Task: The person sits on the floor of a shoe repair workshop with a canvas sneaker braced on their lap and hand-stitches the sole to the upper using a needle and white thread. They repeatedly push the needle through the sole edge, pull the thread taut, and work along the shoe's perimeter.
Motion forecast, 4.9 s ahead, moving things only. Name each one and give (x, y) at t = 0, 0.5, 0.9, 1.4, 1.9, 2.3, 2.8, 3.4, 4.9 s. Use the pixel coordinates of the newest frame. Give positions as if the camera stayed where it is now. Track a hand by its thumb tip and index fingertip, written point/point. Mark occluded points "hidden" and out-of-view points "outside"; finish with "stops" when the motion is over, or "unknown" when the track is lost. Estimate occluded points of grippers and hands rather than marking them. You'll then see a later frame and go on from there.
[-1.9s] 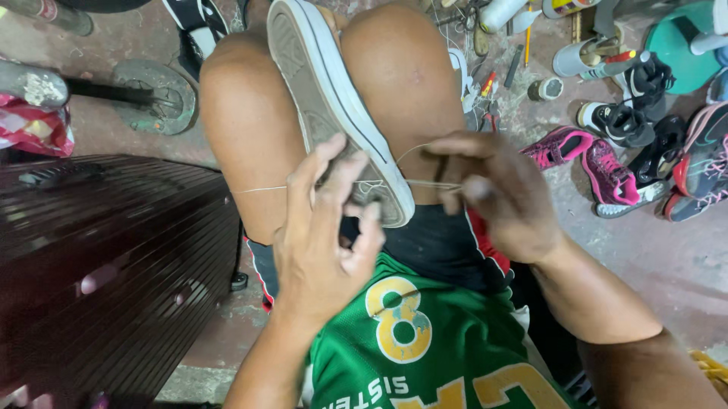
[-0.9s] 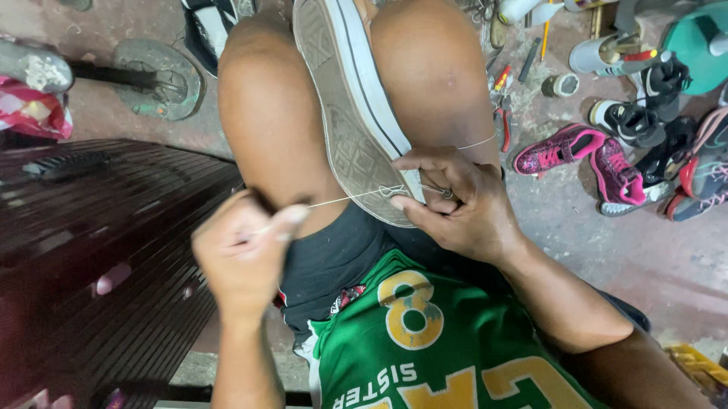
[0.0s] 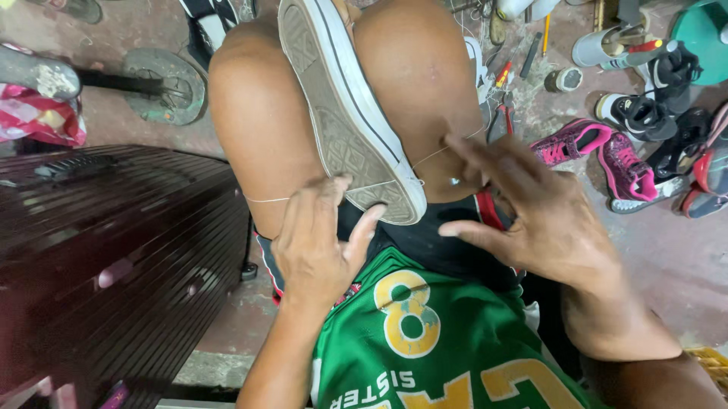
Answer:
canvas sneaker with brown sole: (347, 111) (349, 101) (355, 105) (353, 95) (352, 97) (353, 96) (351, 96) (342, 89) (365, 108)
white thread: (375, 185) (368, 166) (398, 179) (403, 172) (443, 150) (449, 147) (446, 147) (372, 169) (356, 196)
stitching awl: (451, 182) (472, 180) (489, 178) hidden hidden hidden hidden hidden (482, 147)
left hand: (372, 206)/(341, 188) (347, 161)/(331, 196) (351, 188)/(349, 183) (396, 185)/(346, 201) (402, 190)/(353, 174) (404, 189)/(355, 173) (404, 188)/(356, 172) (399, 180)/(353, 158) (326, 216)/(300, 200)
right hand: (442, 234)/(459, 130) (387, 202)/(389, 137) (449, 182)/(456, 163) (452, 148)/(459, 172) (504, 138)/(485, 134) (447, 184)/(427, 163) (455, 181)/(425, 158) (443, 163)/(422, 149) (451, 156)/(455, 156)

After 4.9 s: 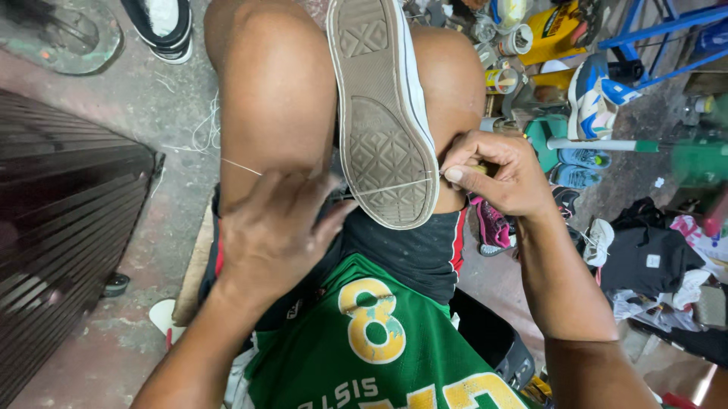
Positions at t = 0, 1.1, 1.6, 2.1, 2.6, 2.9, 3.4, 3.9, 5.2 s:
canvas sneaker with brown sole: (380, 111) (379, 113) (377, 102) (377, 105) (383, 106) (397, 97) (412, 97) (409, 93) (377, 110)
white thread: (392, 186) (326, 181) (324, 175) (415, 175) (370, 175) (351, 171) (475, 193) (470, 152) (418, 174)
stitching awl: (482, 168) (433, 180) (414, 175) (475, 165) (479, 189) (499, 192) (534, 197) hidden (439, 183)
left hand: (347, 204)/(330, 180) (399, 184)/(394, 165) (414, 180)/(400, 164) (427, 198)/(401, 146) (448, 201)/(459, 181) (446, 191)/(456, 177) (456, 198)/(496, 137) (458, 213)/(488, 122) (384, 191)/(381, 178)
right hand: (453, 171)/(455, 173) (450, 193)/(447, 178) (427, 179)/(469, 178) (471, 162)/(501, 176) (478, 191)/(512, 200) (452, 220)/(469, 184) (494, 192)/(497, 192) (559, 113)/(565, 113) (400, 201)/(424, 154)

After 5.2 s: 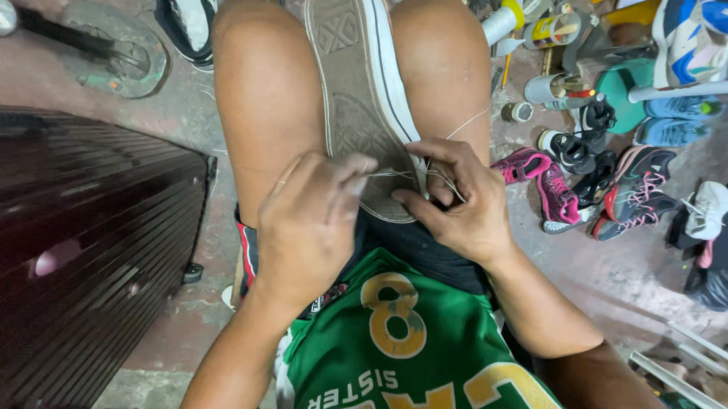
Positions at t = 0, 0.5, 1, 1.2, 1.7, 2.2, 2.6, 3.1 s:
canvas sneaker with brown sole: (364, 105) (367, 98) (371, 104) (361, 107) (362, 100) (379, 103) (385, 89) (392, 84)
white thread: (392, 174) (336, 178) (338, 180) (378, 182) (381, 158) (416, 171) (421, 172) (470, 138)
stitching awl: (438, 174) (445, 176) (456, 183) (478, 196) (498, 184) (517, 171) hidden hidden
left hand: (358, 194)/(353, 181) (233, 186)/(197, 233) (270, 199)/(225, 166) (364, 202)/(335, 174) (359, 157)/(344, 189) (353, 179)/(352, 181) (414, 182)/(362, 189) (445, 198)/(388, 160)
right hand: (400, 195)/(417, 145) (397, 186)/(416, 144) (414, 200)/(435, 124) (448, 231)/(467, 131) (397, 195)/(412, 127) (483, 166)/(486, 168) (507, 145)/(502, 164) (565, 111)/(532, 118)

